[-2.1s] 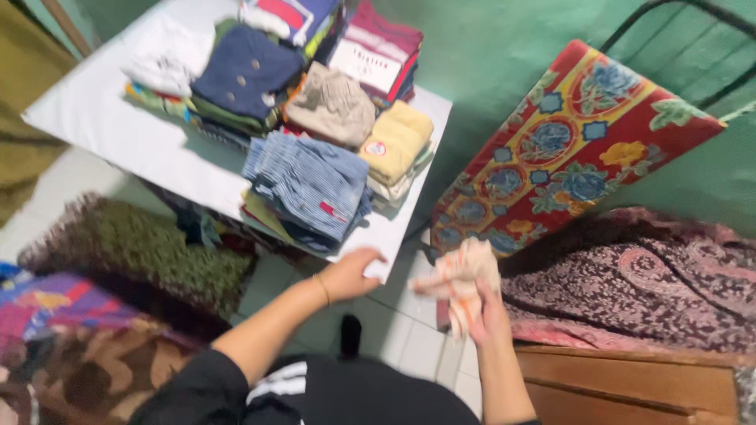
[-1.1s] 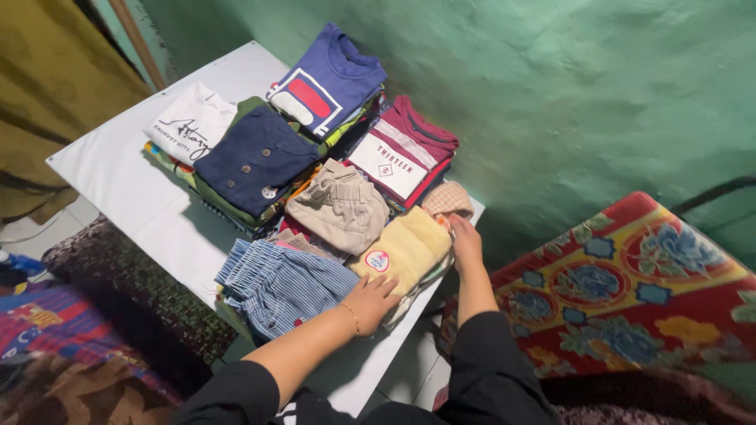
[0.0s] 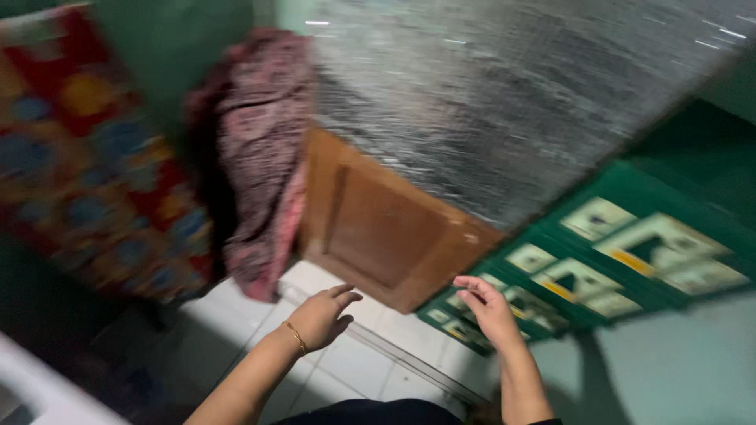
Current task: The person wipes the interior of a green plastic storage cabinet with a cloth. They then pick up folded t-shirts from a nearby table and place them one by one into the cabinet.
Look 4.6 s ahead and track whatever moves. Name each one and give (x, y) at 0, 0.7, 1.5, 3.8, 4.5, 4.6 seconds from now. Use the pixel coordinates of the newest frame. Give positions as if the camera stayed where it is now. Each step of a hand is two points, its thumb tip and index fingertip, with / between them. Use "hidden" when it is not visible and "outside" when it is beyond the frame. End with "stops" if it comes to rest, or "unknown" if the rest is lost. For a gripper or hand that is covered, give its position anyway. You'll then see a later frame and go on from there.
green plastic drawer: (650, 242) (662, 233) (723, 286) hidden hidden hidden
left hand: (348, 318)/(358, 296) (584, 273)/(609, 248) (633, 317)/(626, 281) outside outside outside
right hand: (464, 292)/(459, 280) (639, 271)/(644, 246) (635, 375)/(638, 358) (234, 289)/(215, 272) outside outside

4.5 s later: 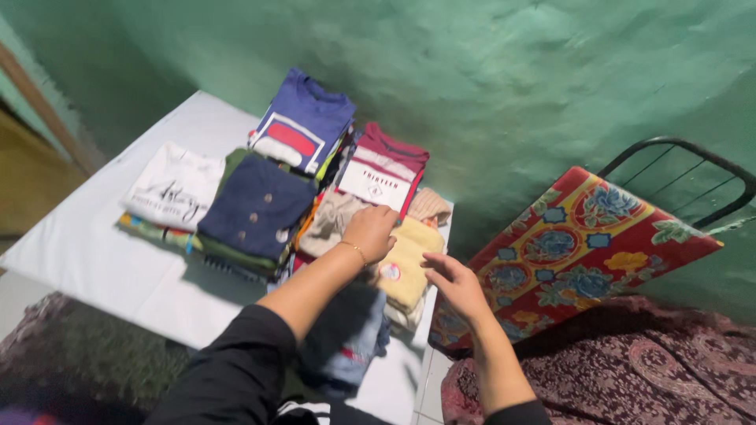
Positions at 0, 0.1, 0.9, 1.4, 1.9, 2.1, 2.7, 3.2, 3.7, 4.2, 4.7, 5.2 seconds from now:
maroon and white THIRTEEN t-shirt: (382, 171) (382, 171) (385, 169) (385, 163) (412, 194) (452, 239) outside hidden hidden outside outside hidden
left hand: (393, 239)/(393, 223) (390, 220)/(392, 210) (379, 192)/(379, 186) (380, 192)/(379, 171) (363, 154)/(392, 163) (387, 154)/(438, 179) outside unknown
right hand: (425, 270)/(423, 254) (422, 247)/(419, 236) (399, 212)/(398, 220) (393, 185)/(390, 185) (439, 212)/(437, 203) (487, 278)/(488, 261) outside unknown

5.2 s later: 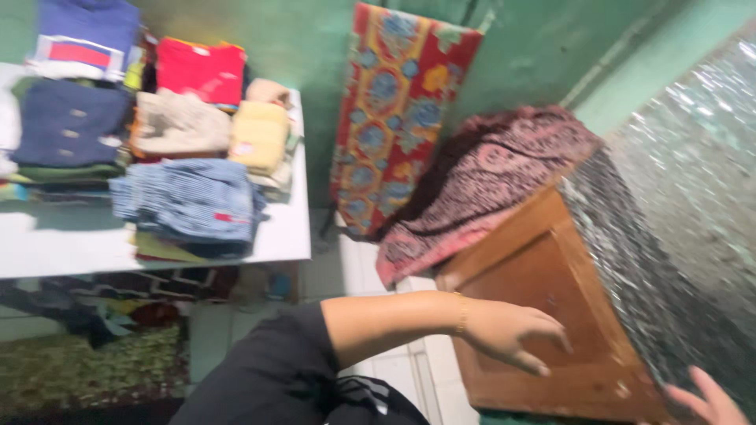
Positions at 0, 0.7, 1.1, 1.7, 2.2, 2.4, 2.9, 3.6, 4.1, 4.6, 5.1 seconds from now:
red folded t-shirt: (200, 71) (200, 71) (200, 71) (200, 71) (205, 68) (200, 62) (213, 67) (293, 100) (523, 291) outside outside
left hand: (541, 378)/(564, 352) (268, 201)/(264, 166) (220, 138)/(216, 119) (217, 98)/(212, 81) (210, 95)/(202, 79) (212, 87)/(210, 82) (169, 58)/(184, 75) (236, 42)/(275, 62) (489, 238)/(522, 230) outside outside
right hand: (643, 415)/(695, 371) (294, 182)/(294, 153) (260, 122)/(263, 117) (246, 107)/(249, 113) (248, 93)/(250, 94) (239, 78)/(231, 82) (237, 79)/(231, 76) (343, 98)/(334, 95) (563, 355)/(591, 332) outside outside

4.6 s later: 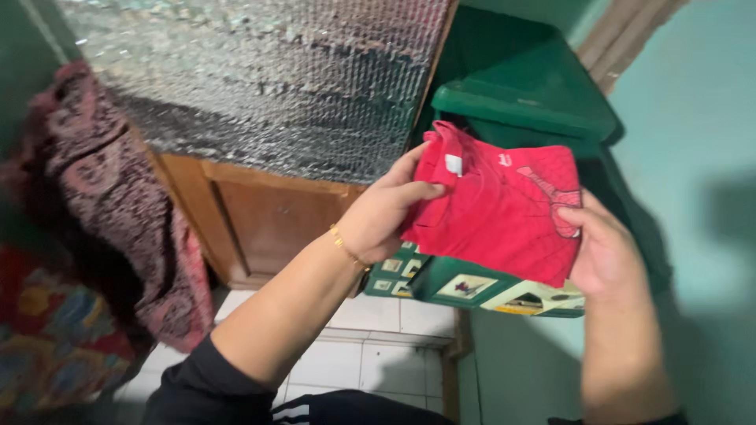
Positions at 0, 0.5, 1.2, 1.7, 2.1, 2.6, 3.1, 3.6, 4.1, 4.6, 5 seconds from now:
red folded t-shirt: (496, 208) (527, 205) (481, 239) (476, 228) stops
left hand: (438, 191)/(446, 143) (501, 189)/(487, 171) (502, 227)/(498, 209) (504, 231)/(499, 217) (476, 225)/(479, 186) outside outside outside outside outside outside
right hand: (564, 210)/(541, 173) (565, 211)/(558, 193) (523, 253)/(501, 234) (529, 221)/(528, 183) (503, 221)/(494, 170) (263, 320)/(226, 270) outside outside outside outside outside

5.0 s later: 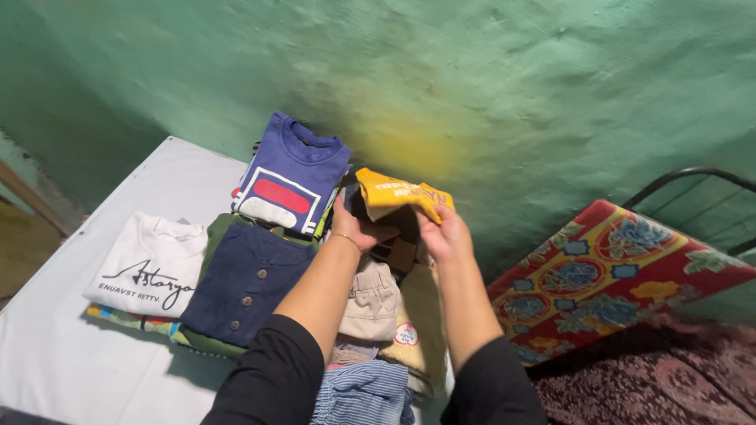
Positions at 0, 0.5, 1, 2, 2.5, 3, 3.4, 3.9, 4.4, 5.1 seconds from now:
yellow BROOKLYN t-shirt: (403, 195) (534, 303) outside hidden hidden hidden hidden hidden hidden hidden
black t-shirt with stripes and orange pocket: (392, 236) (392, 236) (392, 236) (392, 236) (392, 236) (392, 236) (392, 236) (392, 236) (392, 236) (393, 217)
left hand: (342, 194)/(376, 194) (444, 224)/(509, 233) outside unknown
right hand: (435, 207)/(431, 194) (582, 354)/(564, 321) outside unknown

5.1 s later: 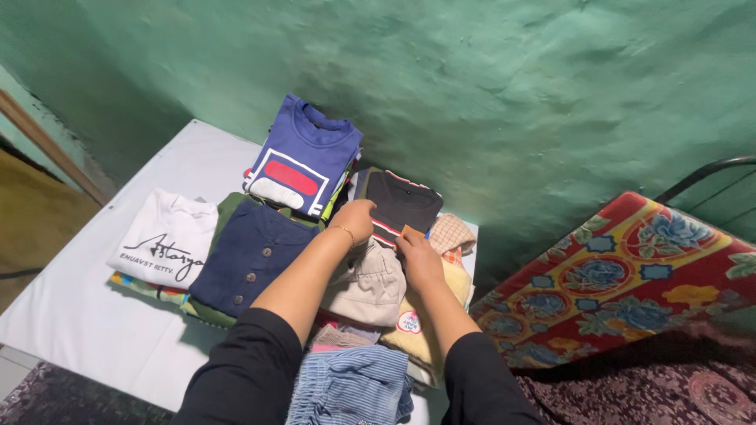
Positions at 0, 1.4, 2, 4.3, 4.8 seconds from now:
black t-shirt with stripes and orange pocket: (402, 207) (486, 236) outside hidden hidden
left hand: (366, 219)/(373, 208) (426, 224)/(452, 235) outside unknown
right hand: (404, 256)/(398, 242) (510, 248)/(516, 241) outside unknown

